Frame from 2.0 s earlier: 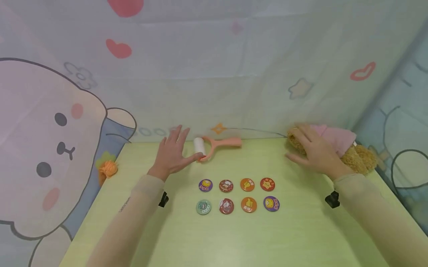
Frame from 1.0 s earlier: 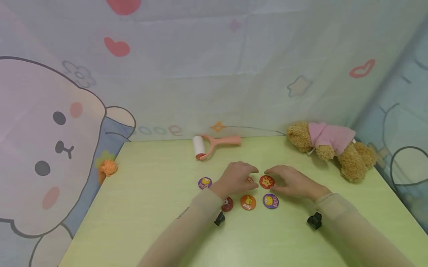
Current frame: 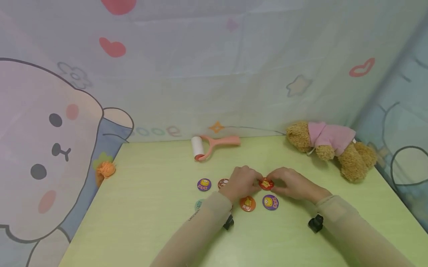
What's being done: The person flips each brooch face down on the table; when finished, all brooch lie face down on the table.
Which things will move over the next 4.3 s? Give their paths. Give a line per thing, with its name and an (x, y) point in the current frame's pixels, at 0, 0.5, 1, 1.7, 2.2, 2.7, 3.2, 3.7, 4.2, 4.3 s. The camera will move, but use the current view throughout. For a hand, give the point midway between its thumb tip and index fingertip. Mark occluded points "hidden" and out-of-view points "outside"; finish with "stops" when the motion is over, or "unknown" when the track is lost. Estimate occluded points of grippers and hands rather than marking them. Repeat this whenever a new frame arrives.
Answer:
left hand: (259, 181) (259, 180) (260, 179) (260, 176) (260, 173) (261, 175) (261, 177) stops
right hand: (263, 183) (264, 182) (266, 179) (266, 174) (265, 173) (265, 176) stops

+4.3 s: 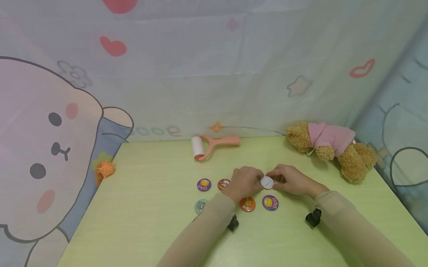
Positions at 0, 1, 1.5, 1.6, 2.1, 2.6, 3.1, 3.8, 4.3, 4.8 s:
left hand: (260, 179) (252, 175) (244, 178) (243, 178) (238, 180) stops
right hand: (264, 179) (261, 176) (251, 177) (248, 177) (246, 180) stops

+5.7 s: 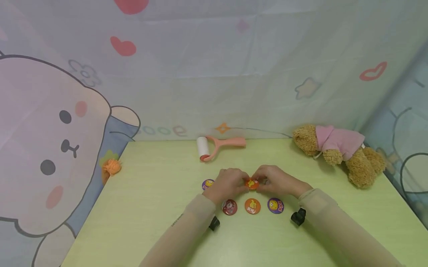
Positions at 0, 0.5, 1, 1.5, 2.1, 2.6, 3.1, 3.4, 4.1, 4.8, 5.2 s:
left hand: (247, 182) (247, 180) (245, 178) (244, 177) (244, 174) (243, 172) (245, 175) (245, 176) (246, 180) stops
right hand: (250, 182) (249, 179) (251, 180) (251, 176) (249, 173) (249, 172) (248, 174) (248, 176) (247, 178) stops

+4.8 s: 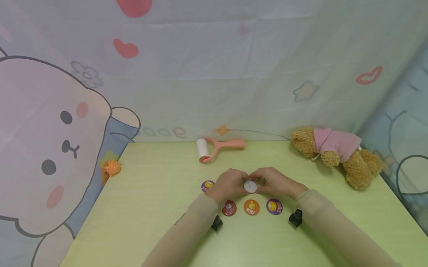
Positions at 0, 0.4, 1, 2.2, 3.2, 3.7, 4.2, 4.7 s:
left hand: (245, 184) (246, 183) (244, 183) (224, 173) (221, 182) stops
right hand: (247, 181) (248, 181) (248, 181) (243, 179) (230, 181) (229, 181) stops

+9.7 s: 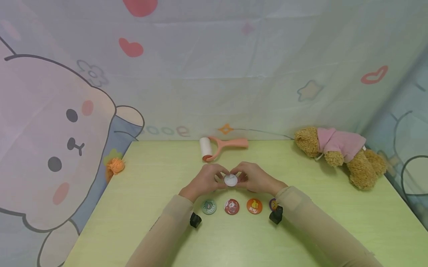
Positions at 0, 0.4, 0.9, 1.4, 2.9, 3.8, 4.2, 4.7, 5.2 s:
left hand: (226, 178) (226, 180) (226, 183) (226, 184) (219, 176) (211, 179) (208, 183) stops
right hand: (231, 178) (231, 176) (230, 178) (231, 181) (232, 173) (218, 177) (214, 179) (213, 181) (212, 182)

